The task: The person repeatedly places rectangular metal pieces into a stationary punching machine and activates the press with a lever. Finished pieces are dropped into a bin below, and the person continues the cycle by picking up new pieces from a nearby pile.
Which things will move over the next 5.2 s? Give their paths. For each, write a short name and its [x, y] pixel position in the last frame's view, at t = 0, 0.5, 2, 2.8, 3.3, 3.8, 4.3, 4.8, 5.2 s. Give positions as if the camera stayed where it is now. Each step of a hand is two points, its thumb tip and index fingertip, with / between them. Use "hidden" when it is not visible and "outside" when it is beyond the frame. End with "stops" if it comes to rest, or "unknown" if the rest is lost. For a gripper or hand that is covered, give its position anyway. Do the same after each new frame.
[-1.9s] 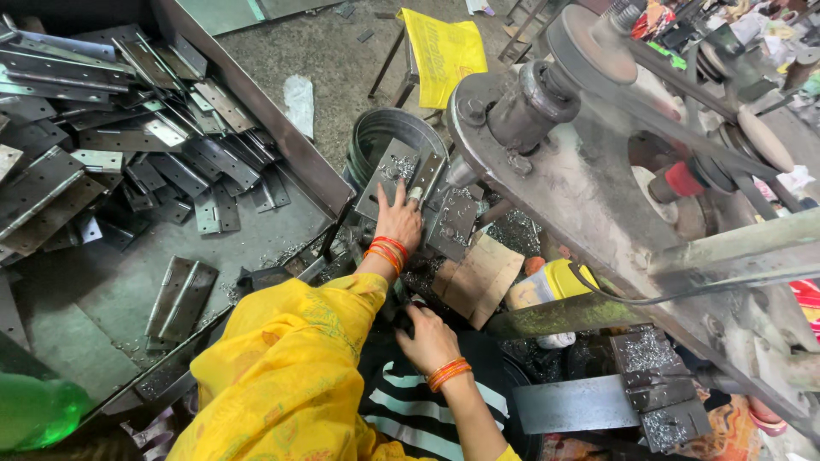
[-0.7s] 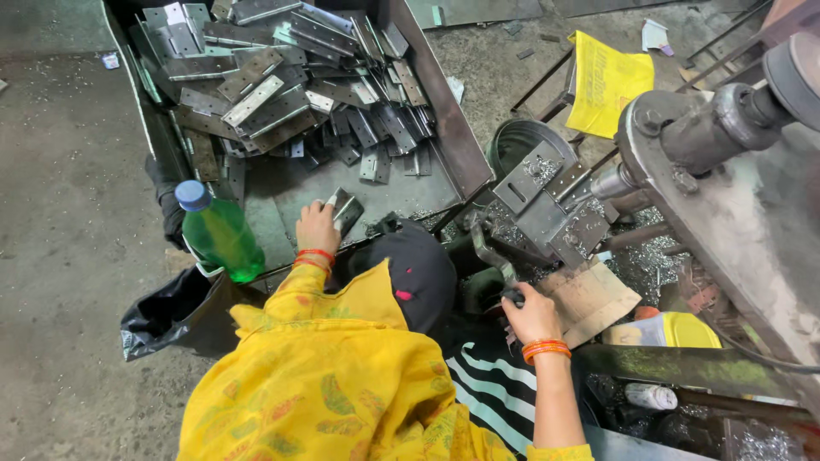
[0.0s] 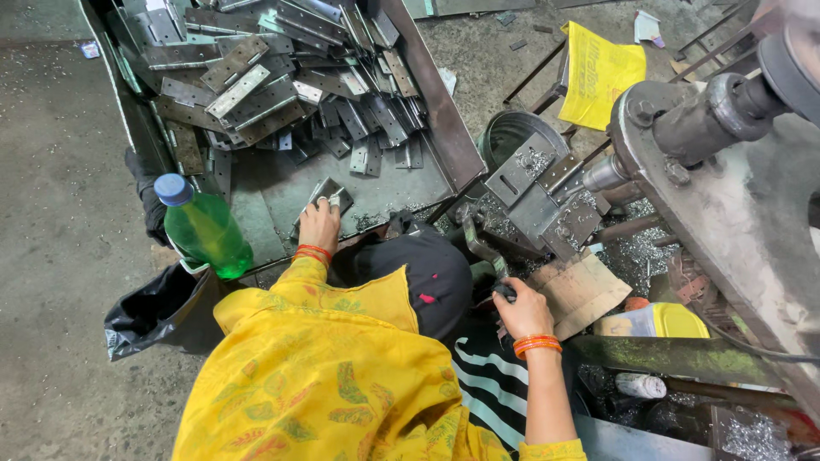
metal press lever with black grip: [498, 265] [502, 267] [498, 269] [496, 271] [493, 275] [483, 289] [497, 271] [485, 286] [497, 269]
rectangular steel hinge: [333, 201] [332, 211] [546, 191] [544, 187] [548, 184] [546, 189] [549, 185] [554, 180] [554, 179]
left hand: [328, 225]/[330, 210] [310, 212]/[307, 191] [506, 232]/[514, 216] [515, 224]/[514, 213] [520, 214]/[519, 204] [524, 213]/[526, 199] [528, 215]/[525, 208] [532, 212]/[531, 202] [531, 207]/[529, 199]
right hand: [496, 293]/[503, 282] [496, 295]/[503, 284] [487, 296]/[500, 283] [489, 303]/[500, 288] [482, 309]/[491, 293] [465, 319]/[477, 300] [488, 302]/[499, 287] [468, 319]/[476, 300] [489, 304]/[500, 288]

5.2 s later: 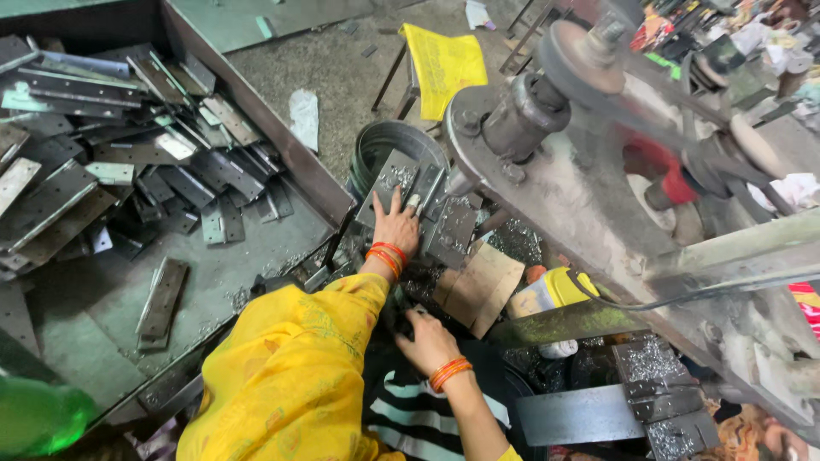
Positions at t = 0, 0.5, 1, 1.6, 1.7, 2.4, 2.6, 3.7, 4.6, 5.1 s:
metal press lever with black grip: [400, 298] [393, 317] [396, 301] [400, 302] [400, 302] [400, 301] [400, 307] [400, 307] [400, 297] [397, 318]
rectangular steel hinge: [429, 191] [435, 182] [424, 202] [420, 221] [420, 224] [414, 248] [421, 250] [413, 226] [419, 216] [426, 204]
left hand: [417, 223]/[414, 213] [423, 211]/[419, 200] [408, 243]/[404, 235] [407, 261]/[402, 246] [401, 254]/[406, 238] [407, 254]/[412, 237] [399, 239]/[397, 223] [398, 258]/[402, 238] [409, 238]/[407, 227] [412, 235]/[410, 225]
right hand: [400, 339]/[408, 317] [382, 365]/[386, 339] [392, 345]/[402, 320] [393, 344]/[401, 319] [392, 343]/[402, 319] [391, 339]/[402, 316] [415, 306]/[431, 288] [402, 299]/[412, 270] [400, 337]/[408, 315] [386, 364]/[393, 336]

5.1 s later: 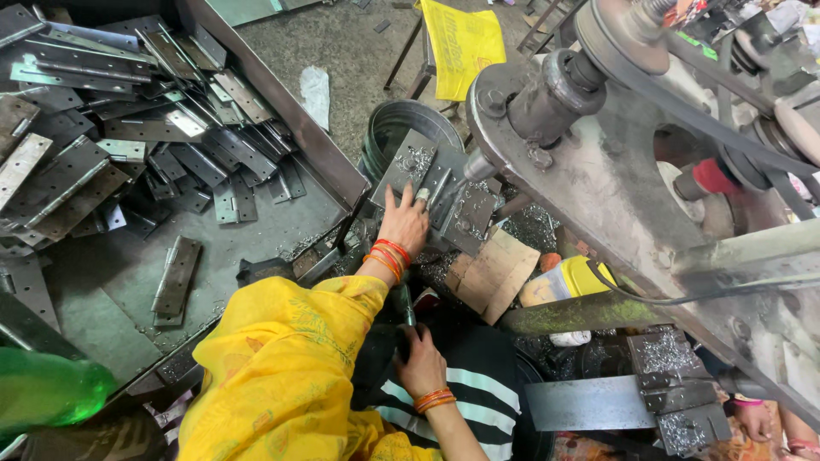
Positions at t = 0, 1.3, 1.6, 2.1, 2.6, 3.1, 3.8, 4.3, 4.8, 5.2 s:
metal press lever with black grip: [407, 309] [413, 290] [406, 308] [408, 290] [411, 289] [411, 288] [411, 291] [405, 290] stops
rectangular steel hinge: [438, 192] [441, 173] [449, 169] [442, 177] [442, 177] [442, 177] [442, 177] [442, 177] [442, 177] hidden
rectangular steel hinge: [176, 275] [176, 275] [176, 275] [176, 275] [177, 267] [181, 269] [190, 272] [241, 194] [421, 208] [429, 192]
left hand: [423, 224]/[420, 214] [432, 212]/[424, 203] [434, 209]/[428, 201] [330, 185]/[320, 155] [180, 297]/[171, 274] [196, 294]/[186, 278] [187, 286]/[166, 269] [241, 221]/[220, 181] [398, 226]/[400, 204] [406, 244]/[407, 227]
right hand: [396, 355]/[403, 328] [411, 330]/[421, 306] [395, 351]/[401, 326] [412, 326]/[417, 305] [415, 319]/[421, 299] [415, 319]/[420, 299] [413, 322]/[419, 302] [403, 323]/[410, 306] [404, 323]/[411, 304] [400, 329]/[410, 300]

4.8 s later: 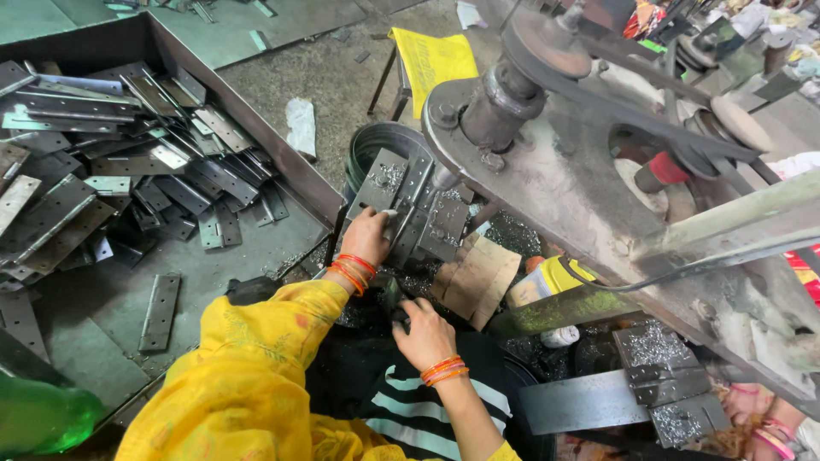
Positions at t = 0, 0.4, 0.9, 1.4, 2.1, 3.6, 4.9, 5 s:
metal press lever with black grip: [395, 292] [397, 289] [393, 317] [400, 293] [399, 294] [396, 312] [402, 298] [403, 299]
rectangular steel hinge: [407, 215] [414, 200] [414, 202] [417, 194] [419, 193] [423, 178] [411, 241] [411, 250]
left hand: [388, 234]/[388, 213] [396, 250]/[396, 234] [399, 241]/[397, 232] [407, 226]/[404, 218] [410, 224]/[408, 219] [414, 210]/[411, 198] [403, 247]/[409, 230] [402, 248]/[407, 231]
right hand: [396, 322]/[403, 304] [394, 329]/[402, 301] [382, 367]/[389, 337] [401, 332]/[407, 306] [401, 335]/[408, 310] [389, 355]/[397, 327] [403, 316]/[411, 295] [417, 297]/[427, 274]

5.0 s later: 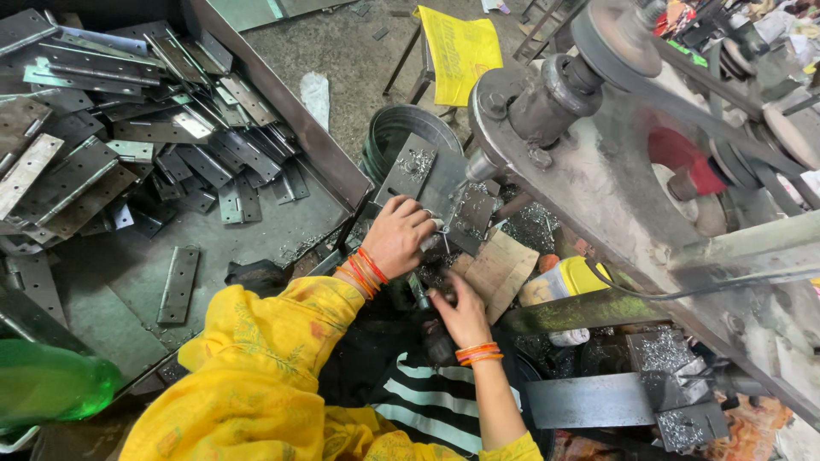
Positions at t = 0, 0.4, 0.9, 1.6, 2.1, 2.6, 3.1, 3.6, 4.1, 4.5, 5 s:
metal press lever with black grip: [419, 293] [419, 293] [419, 293] [406, 309] [414, 287] [410, 305] [409, 306] [414, 292] [407, 310] [411, 301] [415, 288]
rectangular steel hinge: [436, 245] [475, 234] [431, 219] [430, 207] [437, 194] [438, 190] [444, 180] [443, 181] [449, 171] stops
left hand: [427, 242]/[433, 225] [446, 214]/[447, 197] [417, 259]/[414, 235] [412, 240]/[417, 221] [426, 218]/[421, 213] [424, 222]/[421, 214] [434, 208]/[430, 203] [430, 222]/[424, 212] [438, 206]/[430, 195] [394, 190]/[387, 167] [196, 296]/[187, 274]
right hand: [433, 293]/[444, 269] [478, 253]/[482, 248] [431, 269]/[435, 235] [396, 352]/[402, 325] [415, 322]/[422, 300] [404, 342]/[411, 315] [400, 345]/[407, 316] [413, 332]/[421, 307] [397, 351]/[405, 323] [407, 345]/[415, 317] [413, 325]/[420, 303]

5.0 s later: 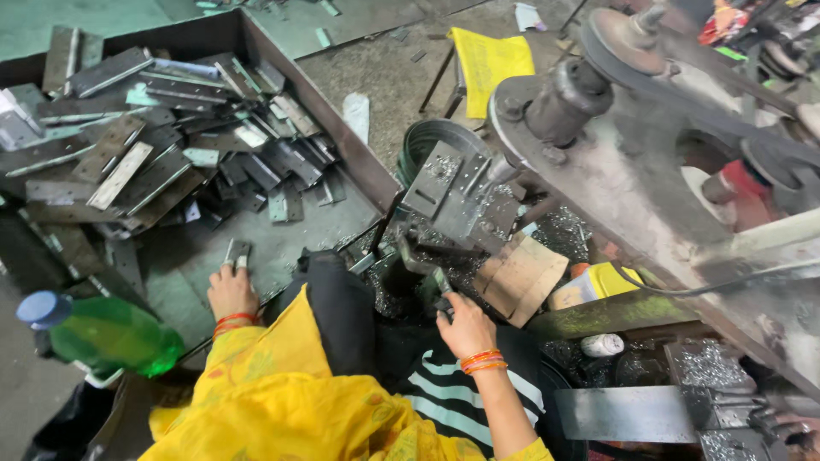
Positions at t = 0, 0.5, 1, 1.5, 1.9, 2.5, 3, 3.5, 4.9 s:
metal press lever with black grip: [441, 280] [438, 281] [439, 285] [434, 285] [437, 287] [433, 296] [435, 295] [432, 302] [437, 280]
rectangular steel hinge: [236, 261] [235, 258] [235, 260] [415, 210] [454, 212] [462, 198] [458, 199] [462, 189] [466, 177]
left hand: [247, 285]/[242, 265] [241, 280]/[232, 262] [236, 266]/[208, 246] [399, 209]/[397, 182] [436, 264]/[433, 238] [441, 243]/[443, 227] [443, 236]/[440, 229] [447, 223]/[446, 214] [455, 208]/[451, 197]
right hand: [438, 313]/[445, 294] [439, 314]/[445, 296] [436, 319]/[442, 301] [429, 319]/[437, 299] [429, 325]/[439, 301] [425, 336]/[431, 314] [427, 334]/[435, 307] [423, 340]/[427, 315] [435, 314]/[444, 293]

